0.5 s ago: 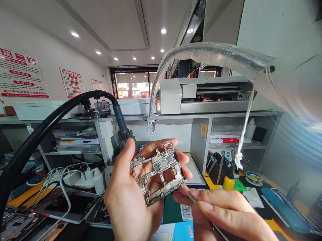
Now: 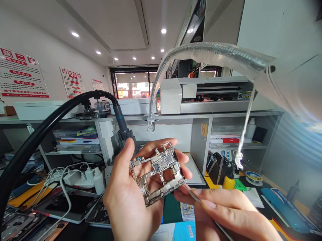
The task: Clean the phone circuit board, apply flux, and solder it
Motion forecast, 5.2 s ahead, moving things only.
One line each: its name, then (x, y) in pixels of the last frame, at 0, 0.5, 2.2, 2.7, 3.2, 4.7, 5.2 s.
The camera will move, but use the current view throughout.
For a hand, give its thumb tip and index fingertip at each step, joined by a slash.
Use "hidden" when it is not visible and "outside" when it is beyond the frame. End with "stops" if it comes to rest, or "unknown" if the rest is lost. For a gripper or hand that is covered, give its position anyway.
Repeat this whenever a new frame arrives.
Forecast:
phone circuit board: (157, 173) (148, 162) outside outside outside outside outside
metal tweezers: hidden (262, 227) (220, 156) hidden hidden hidden hidden
grey soldering iron: hidden hidden (151, 168) (151, 168) hidden outside outside
left hand: (136, 142)/(169, 146) (127, 135)/(161, 136) (146, 219)/(160, 223) (147, 220)/(161, 227) (143, 214)/(158, 222) (166, 239)/(164, 222) (160, 232)/(160, 233)

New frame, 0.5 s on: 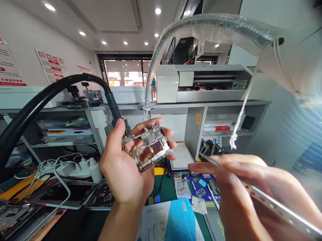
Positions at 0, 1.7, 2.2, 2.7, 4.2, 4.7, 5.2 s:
phone circuit board: (148, 146) (144, 228) (145, 232) (143, 223) outside outside outside
metal tweezers: (257, 193) (213, 144) hidden hidden hidden hidden hidden
grey soldering iron: hidden (148, 156) (148, 156) hidden (186, 216) (220, 239) (236, 237)
left hand: (123, 121)/(160, 121) (145, 201)/(158, 203) (146, 201)/(159, 206) (142, 196)/(156, 202) (164, 215)/(162, 202) (158, 210)/(158, 211) (208, 232)/(204, 232)
right hand: (224, 169)/(237, 175) (208, 145)/(211, 143) (201, 146)/(204, 142) unknown

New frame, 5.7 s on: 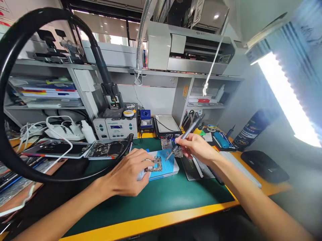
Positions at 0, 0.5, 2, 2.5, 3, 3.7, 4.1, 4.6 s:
grey soldering iron: (183, 137) (160, 135) (165, 140) (166, 139) (164, 137) (158, 137) stops
left hand: (148, 171)/(155, 168) (146, 190)/(154, 172) unknown
right hand: (176, 139)/(173, 141) (161, 132)/(165, 141) (162, 140)/(162, 148) (160, 141)/(165, 149) (161, 140)/(166, 148) (161, 141)/(164, 150) stops

